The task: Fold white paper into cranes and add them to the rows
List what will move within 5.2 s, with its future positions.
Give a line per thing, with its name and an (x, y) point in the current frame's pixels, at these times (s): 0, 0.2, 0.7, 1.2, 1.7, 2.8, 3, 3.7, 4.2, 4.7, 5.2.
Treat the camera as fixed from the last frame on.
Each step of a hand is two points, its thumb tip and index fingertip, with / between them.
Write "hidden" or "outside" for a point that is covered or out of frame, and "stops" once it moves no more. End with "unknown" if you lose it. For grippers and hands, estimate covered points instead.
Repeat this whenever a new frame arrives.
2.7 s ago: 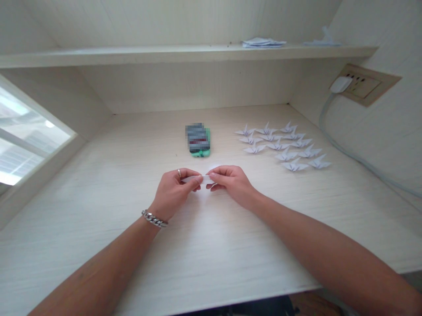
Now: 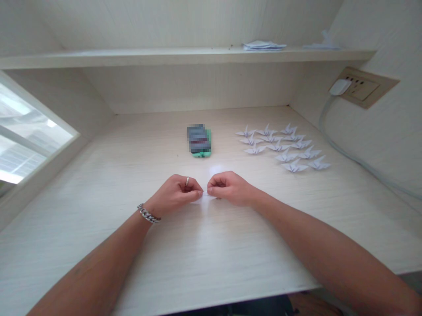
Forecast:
partly folded white paper crane: (205, 194) (204, 194) (205, 191) (204, 190) (208, 173) (204, 175) (204, 175) (207, 174) (205, 177) stops
left hand: (202, 195)/(200, 201) (198, 194)/(196, 200) (205, 189)/(203, 194) (203, 189)/(199, 194) (195, 171)/(195, 175) (206, 178)/(206, 184) (206, 179)/(206, 185) (205, 177)/(201, 175) (201, 173)/(200, 170) stops
right hand: (209, 192)/(210, 196) (209, 192)/(211, 195) (208, 189)/(207, 193) (209, 188)/(209, 190) (210, 173)/(211, 177) (209, 177)/(208, 177) (209, 177)/(209, 177) (209, 177)/(210, 180) (208, 180)/(206, 183) stops

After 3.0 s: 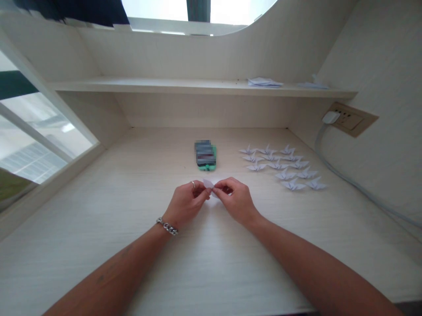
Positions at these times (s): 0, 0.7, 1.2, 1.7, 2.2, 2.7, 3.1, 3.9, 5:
partly folded white paper crane: (210, 187) (213, 186) (211, 188) (210, 188) (210, 188) (210, 189) (212, 186) (213, 185) (218, 180)
left hand: (212, 190)/(211, 196) (211, 189)/(207, 186) (208, 185)/(207, 181) (209, 185)/(207, 181) (208, 185)/(207, 181) (208, 186)/(207, 182) (211, 191)/(211, 192) (211, 192)/(211, 193) (213, 191)/(213, 186)

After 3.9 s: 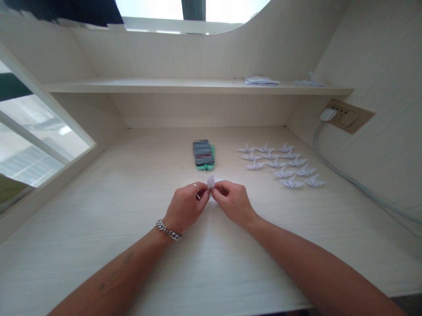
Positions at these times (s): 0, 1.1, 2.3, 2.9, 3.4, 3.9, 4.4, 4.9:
partly folded white paper crane: (211, 185) (217, 180) (212, 187) (212, 193) (211, 194) (211, 193) (209, 188) (208, 188)
right hand: (213, 190)/(209, 192) (215, 182)/(216, 184) (211, 187)/(210, 188) (209, 187)/(212, 192) (210, 185)/(211, 188) (210, 186)/(212, 188) (209, 187)/(211, 193) (209, 187)/(211, 194)

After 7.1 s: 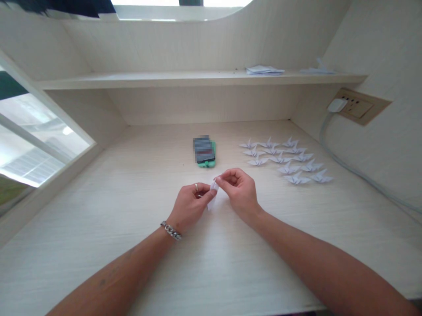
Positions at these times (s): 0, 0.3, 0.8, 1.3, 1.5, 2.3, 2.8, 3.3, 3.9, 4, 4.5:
left hand: (217, 190)/(217, 196) (218, 190)/(216, 195) (219, 189)/(217, 196) (219, 191)/(217, 199) (218, 191)/(216, 200) (218, 193)/(215, 200) (219, 195)/(214, 202) (219, 193)/(216, 198) (216, 189)/(213, 192) (214, 186)/(210, 189) (213, 186)/(208, 190)
right hand: (216, 179)/(222, 178) (217, 177)/(223, 174) (212, 185)/(218, 175) (211, 187)/(220, 178) (212, 186)/(220, 176) (213, 183)/(221, 177) (214, 181)/(221, 176) (210, 188)/(218, 179) (213, 181)/(215, 181) (209, 186)/(213, 187) (209, 189)/(213, 194)

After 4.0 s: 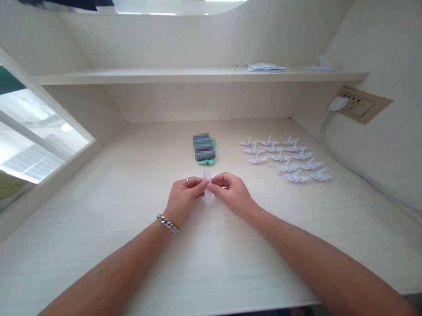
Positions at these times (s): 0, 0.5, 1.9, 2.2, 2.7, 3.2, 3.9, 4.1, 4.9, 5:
left hand: (213, 183)/(209, 186) (211, 183)/(207, 187) (215, 188)/(211, 193) (219, 192)/(212, 193) (212, 185)/(208, 185) (212, 186)/(206, 187) (195, 168)/(195, 176) (209, 182)/(204, 186) (211, 185)/(206, 183) (211, 185)/(206, 184)
right hand: (208, 184)/(212, 185) (208, 187)/(211, 191) (209, 182)/(212, 187) (211, 178)/(214, 183) (208, 189)/(210, 193) (207, 191)/(210, 198) (206, 193)/(211, 199) (205, 192)/(210, 198) (208, 184)/(211, 190) (209, 183)/(212, 185)

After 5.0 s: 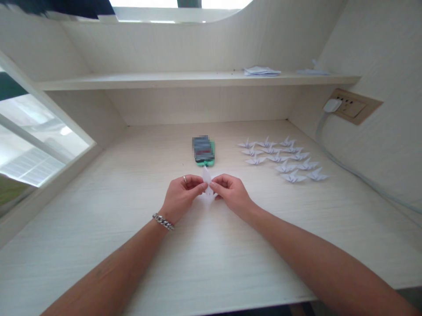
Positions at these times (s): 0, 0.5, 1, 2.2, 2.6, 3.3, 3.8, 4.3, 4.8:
partly folded white paper crane: (208, 185) (209, 187) (208, 187) (213, 192) stops
left hand: (211, 186)/(206, 185) (212, 188)/(207, 187) (210, 190)/(208, 188) (211, 195)/(212, 193) (213, 193)/(212, 191) (214, 194)/(212, 191) stops
right hand: (208, 184)/(211, 186) (209, 186)/(213, 183) (207, 189)/(210, 185) (213, 192)/(215, 191) (215, 193)/(215, 190) (214, 192)/(213, 190) (213, 193)/(215, 191) (212, 193)/(217, 191) (212, 195)/(220, 192)

